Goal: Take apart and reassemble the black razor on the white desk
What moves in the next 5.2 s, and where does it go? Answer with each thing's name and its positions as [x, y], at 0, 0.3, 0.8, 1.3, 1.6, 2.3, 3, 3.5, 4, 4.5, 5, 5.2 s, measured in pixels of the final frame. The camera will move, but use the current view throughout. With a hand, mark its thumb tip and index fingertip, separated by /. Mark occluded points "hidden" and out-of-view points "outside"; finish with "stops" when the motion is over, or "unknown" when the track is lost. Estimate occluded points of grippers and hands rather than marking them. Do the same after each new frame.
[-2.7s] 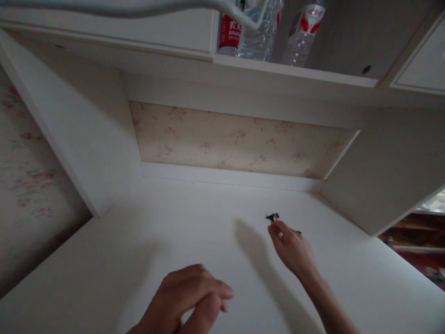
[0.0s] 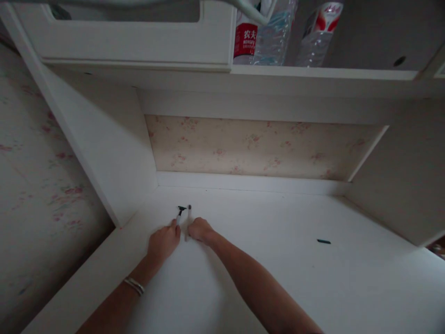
small white case with green label: [324, 241] [324, 241] [324, 241] [324, 241] [322, 239] [202, 217] [187, 217] stops
left hand: [177, 227]/[175, 223] [177, 226]/[175, 223] [179, 225]/[175, 222] [188, 233]/[178, 242] [186, 233]/[179, 240] [183, 233]/[178, 238] [182, 233]/[178, 237] [189, 231]/[182, 240] [247, 261]/[238, 280] [242, 261]/[234, 280] stops
right hand: [191, 231]/[192, 232] [186, 227]/[189, 225] [269, 219]/[270, 220] [320, 241]/[331, 236] [323, 238]/[329, 233] [199, 221]/[205, 212] [191, 227]/[193, 214] [245, 263]/[241, 268] [228, 293]/[219, 287] [227, 293]/[222, 297] stops

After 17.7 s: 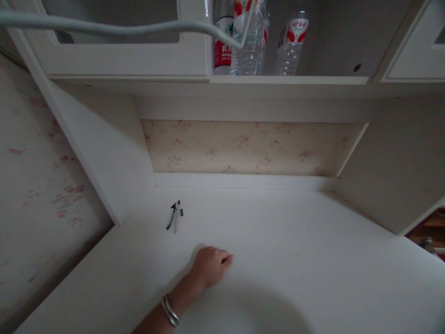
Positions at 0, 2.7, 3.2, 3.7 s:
left hand: [232, 255]/[225, 266] [232, 258]/[226, 266] [229, 251]/[222, 264] [173, 213]/[171, 217]

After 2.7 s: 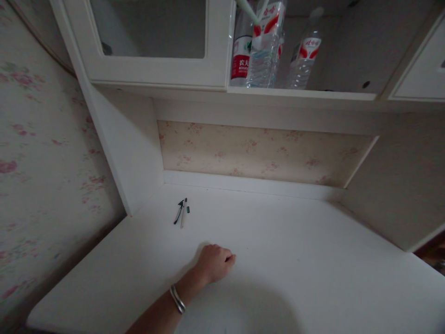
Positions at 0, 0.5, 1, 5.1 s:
black razor: [179, 212] [179, 212] [180, 206] [218, 221]
left hand: [235, 255]/[229, 263] [232, 248]/[225, 260] [181, 208]/[179, 212] [219, 226]/[219, 229]

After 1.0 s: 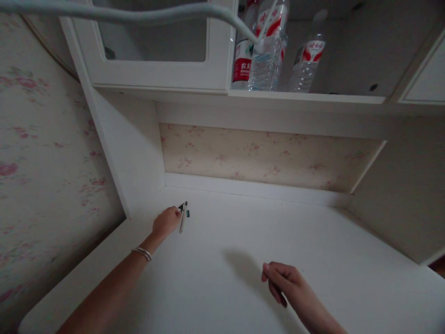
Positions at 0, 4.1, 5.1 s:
black razor: [180, 210] [218, 227] [232, 252]
left hand: [181, 213]/[178, 216] [219, 233]/[219, 236] [220, 236]/[225, 237]
right hand: [266, 264]/[265, 289] [263, 249]/[257, 254] [237, 240]/[228, 249]

